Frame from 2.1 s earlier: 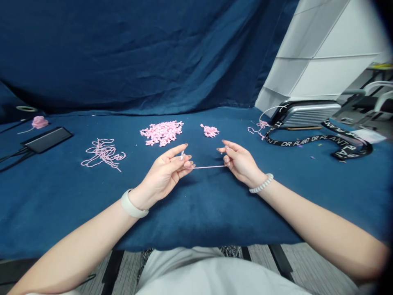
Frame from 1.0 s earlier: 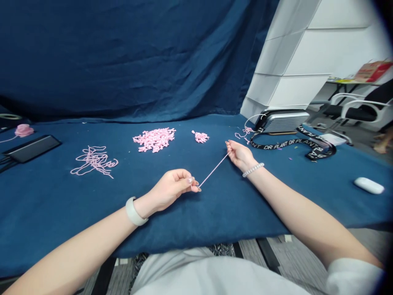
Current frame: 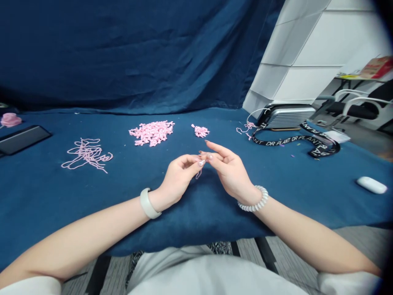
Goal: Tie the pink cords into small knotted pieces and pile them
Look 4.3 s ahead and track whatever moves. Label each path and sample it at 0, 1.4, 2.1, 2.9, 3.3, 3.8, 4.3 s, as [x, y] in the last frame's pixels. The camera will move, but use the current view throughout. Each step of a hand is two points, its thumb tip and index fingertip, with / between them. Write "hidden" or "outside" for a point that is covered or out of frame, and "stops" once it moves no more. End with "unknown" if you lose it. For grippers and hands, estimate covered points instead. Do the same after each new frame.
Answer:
short pink cord: [199, 173] [195, 188] [195, 192] [195, 190] [195, 190] [196, 188] [214, 164]
left hand: [204, 163]/[201, 166] [205, 170]/[202, 172] [208, 176]/[205, 184] [206, 171]/[204, 181] [205, 172]/[203, 178] [205, 171]/[205, 179] [206, 178]/[206, 182]
right hand: [207, 156]/[206, 142] [200, 166]/[198, 155] [205, 166]/[196, 168] [199, 168]/[199, 173] [204, 162]/[197, 161] [201, 164]/[199, 169] [227, 136]/[228, 143]

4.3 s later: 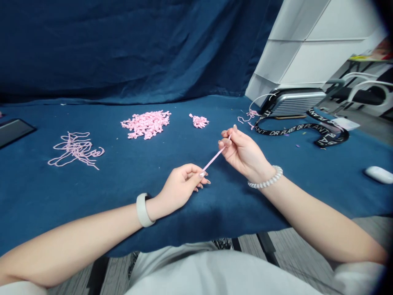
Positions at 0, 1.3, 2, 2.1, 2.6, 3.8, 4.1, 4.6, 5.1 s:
short pink cord: [214, 158] [209, 169] [209, 171] [210, 175] [206, 186] [197, 174] [196, 177] [197, 169] [198, 172]
left hand: [206, 173]/[205, 177] [210, 185]/[210, 180] [203, 178]/[206, 182] [208, 193]/[212, 200] [214, 207]/[220, 218] [202, 165]/[201, 171] [204, 167]/[199, 174] [202, 164]/[198, 174] [204, 170]/[201, 181]
right hand: [228, 126]/[230, 134] [205, 148]/[207, 154] [203, 150]/[205, 155] [202, 154]/[204, 159] [196, 164]/[200, 170] [196, 161]/[194, 166] [198, 165]/[193, 169] [199, 165]/[191, 166] [200, 173]/[195, 171]

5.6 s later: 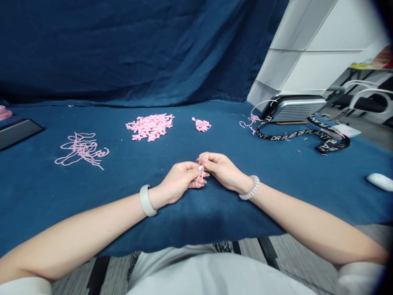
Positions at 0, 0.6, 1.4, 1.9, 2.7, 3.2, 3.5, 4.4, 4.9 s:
short pink cord: [201, 173] [202, 166] [205, 170] [205, 171] [205, 170] [204, 173] [205, 173] [205, 164] [208, 164]
left hand: [207, 167]/[205, 174] [207, 170]/[202, 174] [209, 174]/[204, 181] [209, 174]/[205, 182] [209, 172]/[203, 179] [210, 178]/[206, 182] [210, 179]/[206, 180] [205, 170]/[203, 171] [203, 172]/[206, 177]
right hand: [200, 161]/[203, 166] [205, 159]/[197, 159] [202, 161]/[206, 169] [204, 169]/[206, 173] [206, 155]/[210, 168] [200, 172]/[211, 185] [203, 170]/[212, 178] [207, 155]/[215, 164] [208, 152]/[214, 162]

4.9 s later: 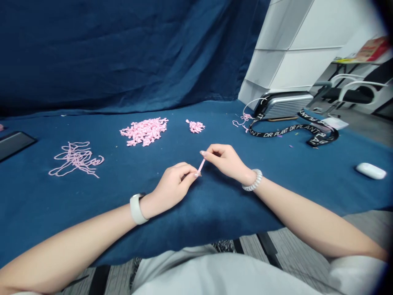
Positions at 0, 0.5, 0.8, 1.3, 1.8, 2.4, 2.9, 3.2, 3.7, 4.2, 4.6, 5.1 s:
short pink cord: [201, 166] [196, 168] [190, 161] [193, 164] [195, 168] [194, 174] [197, 173] [195, 170] [195, 167] [193, 168] [192, 170] [196, 172]
left hand: [197, 174]/[200, 179] [197, 172]/[200, 176] [189, 165]/[192, 162] [193, 163]/[193, 164] [198, 169]/[194, 171] [203, 182]/[196, 182] [200, 176]/[195, 178] [198, 171]/[194, 172] [196, 167]/[190, 171] [195, 166]/[188, 169] [195, 167]/[187, 171] [199, 170]/[192, 176]
right hand: [201, 153]/[208, 163] [193, 164]/[202, 174] [194, 160]/[200, 170] [195, 159]/[200, 167] [197, 162]/[200, 169] [192, 175]/[198, 175] [192, 171]/[203, 182] [194, 168]/[201, 175] [196, 164]/[200, 169] [197, 167]/[196, 172] [200, 172]/[194, 175] [198, 174]/[197, 177]

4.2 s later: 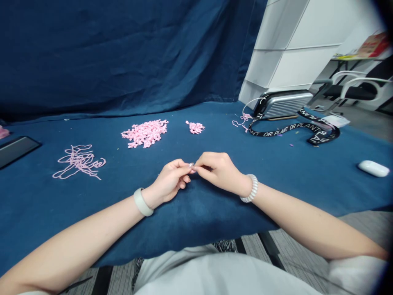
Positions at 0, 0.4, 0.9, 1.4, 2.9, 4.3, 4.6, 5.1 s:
short pink cord: [193, 169] [192, 170] [195, 172] [198, 175] [194, 161] [191, 162] stops
left hand: [194, 166]/[188, 170] [195, 167]/[187, 171] [198, 170]/[192, 177] [201, 173]/[196, 178] [193, 162]/[193, 160] [189, 162]/[189, 166] [185, 162]/[187, 164] [193, 160]/[192, 166]
right hand: [197, 168]/[196, 172] [199, 172]/[194, 175] [198, 174]/[197, 177] [199, 174]/[200, 179] [194, 158]/[195, 162] [193, 163]/[194, 167] stops

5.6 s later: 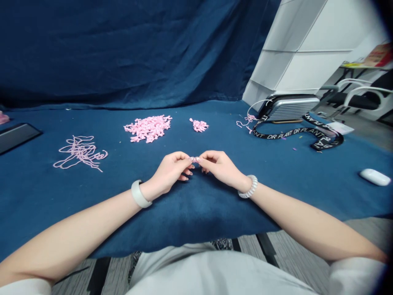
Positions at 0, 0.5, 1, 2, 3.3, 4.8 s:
short pink cord: [195, 160] [196, 161] [196, 162] [198, 165] [198, 165] [196, 168]
left hand: [196, 159]/[192, 163] [194, 158]/[191, 163] [196, 159]/[195, 167] [195, 163]/[195, 168] stops
right hand: [196, 159]/[199, 166] [198, 159]/[202, 167] [197, 161]/[200, 168] [205, 165]/[204, 167] [201, 164]/[202, 171] [198, 167]/[201, 174]

